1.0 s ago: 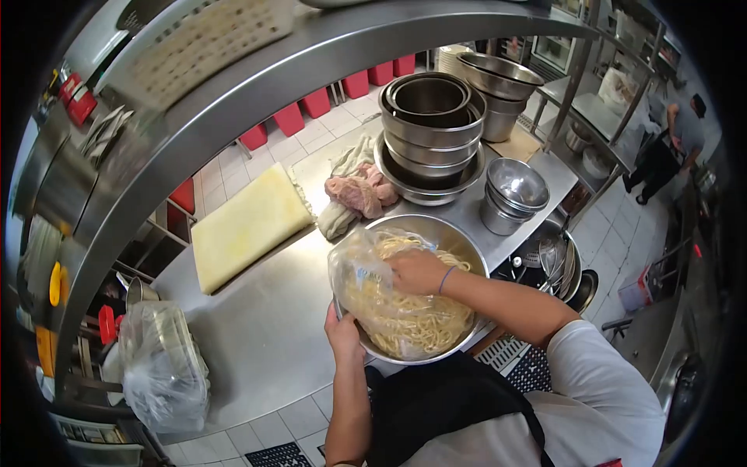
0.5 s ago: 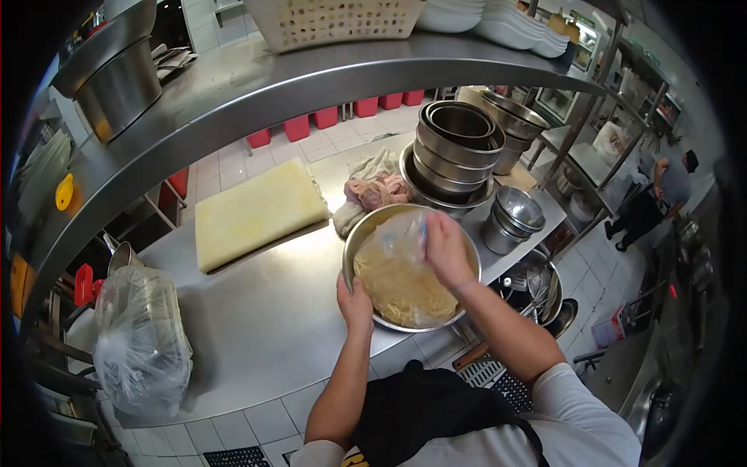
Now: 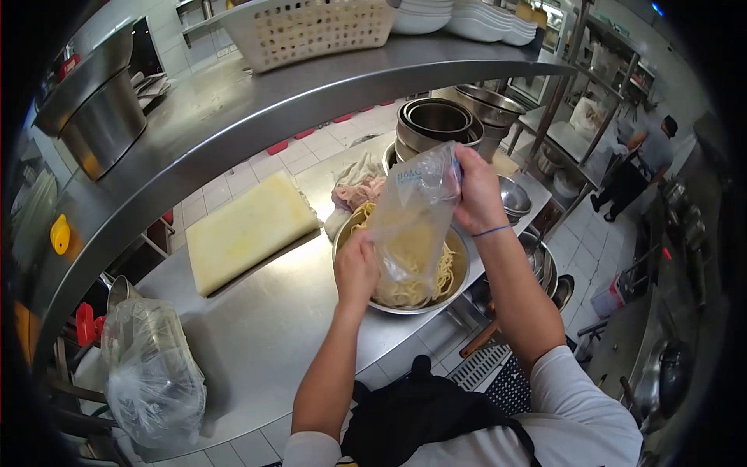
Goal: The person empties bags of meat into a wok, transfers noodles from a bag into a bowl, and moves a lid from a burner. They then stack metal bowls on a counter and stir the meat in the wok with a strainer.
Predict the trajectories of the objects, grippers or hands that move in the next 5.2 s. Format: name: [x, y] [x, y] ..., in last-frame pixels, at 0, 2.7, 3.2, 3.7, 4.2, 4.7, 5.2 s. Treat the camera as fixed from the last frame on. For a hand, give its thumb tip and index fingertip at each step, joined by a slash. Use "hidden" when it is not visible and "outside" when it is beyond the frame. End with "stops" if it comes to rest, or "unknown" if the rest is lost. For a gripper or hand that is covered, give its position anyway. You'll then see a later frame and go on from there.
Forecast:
large steel bowl of noodles: [403, 259] [403, 259] [403, 259] [403, 259] [411, 264] [429, 285] [518, 332]

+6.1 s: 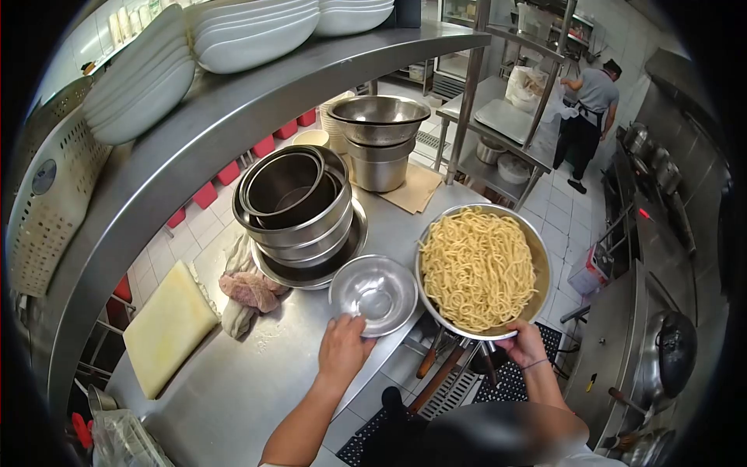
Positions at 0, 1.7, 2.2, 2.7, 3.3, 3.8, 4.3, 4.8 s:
small black wok: [674, 354] [674, 354] [674, 354] [674, 354] [672, 357] hidden [698, 339] [683, 346]

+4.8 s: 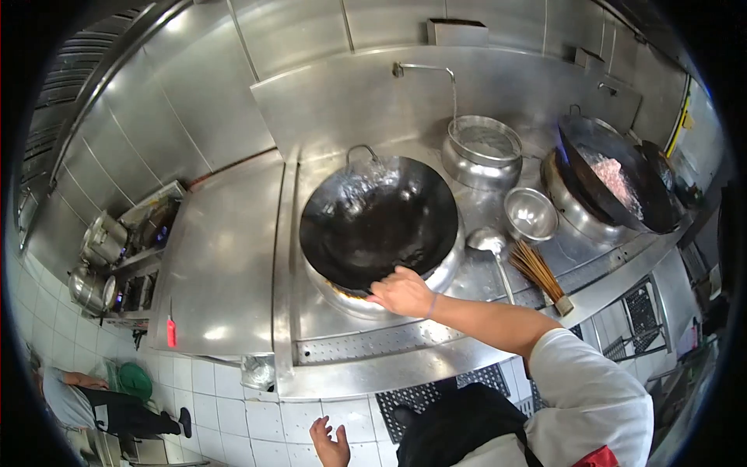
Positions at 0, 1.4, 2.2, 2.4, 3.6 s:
left hand: [341, 430]/[326, 419] outside unknown
right hand: [372, 302]/[386, 296] [480, 454]/[478, 450] [564, 419]/[547, 421] [575, 398]/[562, 399] unknown

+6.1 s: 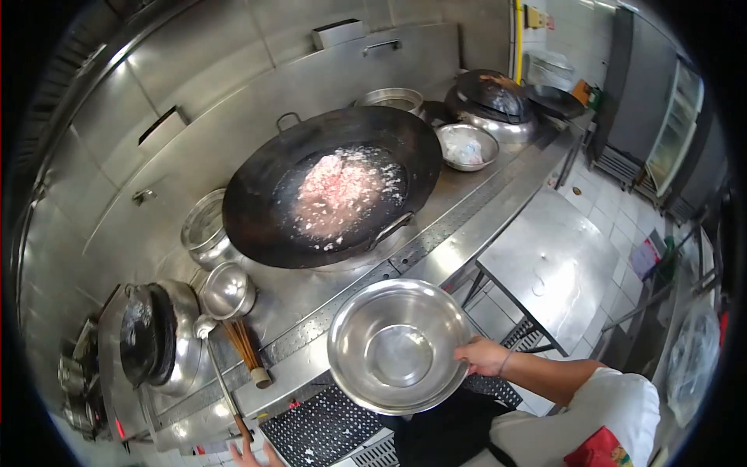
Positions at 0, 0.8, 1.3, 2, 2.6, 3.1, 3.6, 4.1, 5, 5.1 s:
wide steel basin: [399, 347] [524, 368] [585, 370] [656, 280] [653, 190] [604, 99] [555, 92] stops
medium steel bowl: [228, 292] [228, 292] [527, 366] [680, 269] [655, 192] [608, 101] [559, 93] [551, 92] stops
black wok with rusty underside: [490, 93] [490, 93] [490, 93] [490, 93] [490, 93] [490, 93] [490, 93] [490, 93] [498, 56] [496, 51]

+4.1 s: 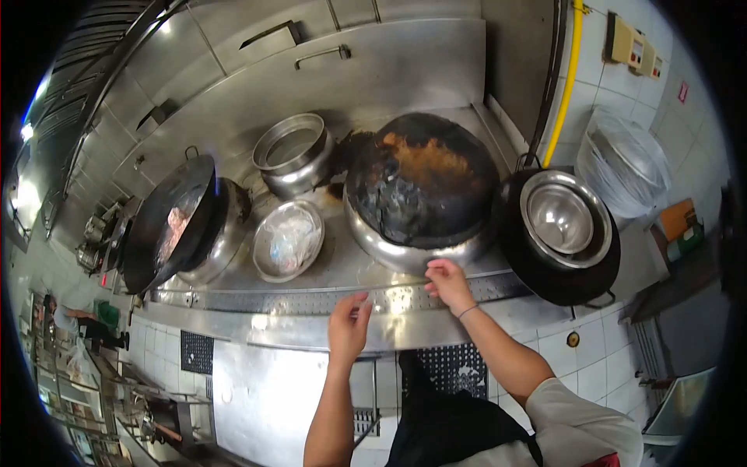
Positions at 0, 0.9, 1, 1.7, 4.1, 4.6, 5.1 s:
black wok with rusty underside: [421, 179] [427, 105] [428, 92] [341, 100] hidden [80, 315] [79, 253]
left hand: [368, 306]/[364, 297] [386, 95]/[378, 102] [365, 82]/[357, 91] outside unknown
right hand: [431, 270]/[431, 266] [418, 108]/[403, 111] [427, 80]/[415, 83] outside unknown

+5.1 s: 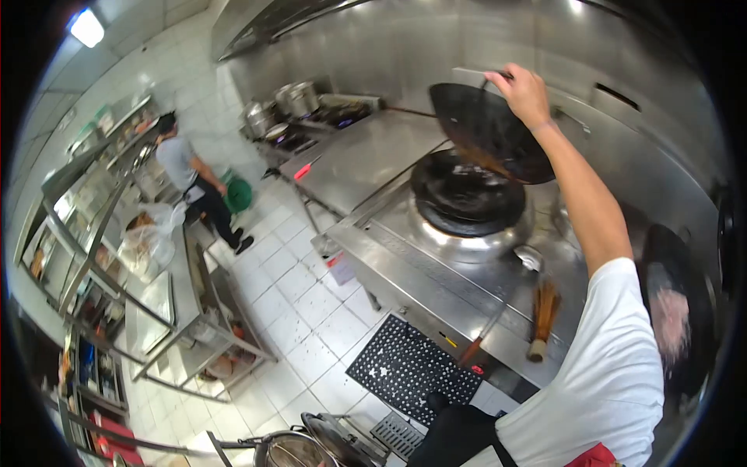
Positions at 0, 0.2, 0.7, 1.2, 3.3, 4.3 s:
black wok with rusty underside: [493, 131] [447, 142] hidden hidden [464, 178] [464, 178]
large steel strainer with wooden handle: hidden hidden hidden hidden [275, 257] [442, 196]
left hand: outside/[324, 465] [351, 448]/[336, 441] outside outside [377, 465]/[367, 460] [395, 288]/[406, 293]
right hand: [487, 74]/[504, 77] [457, 131]/[461, 125] [395, 171]/[389, 167] [348, 440]/[366, 438] [483, 215]/[495, 194] [412, 364]/[404, 358]

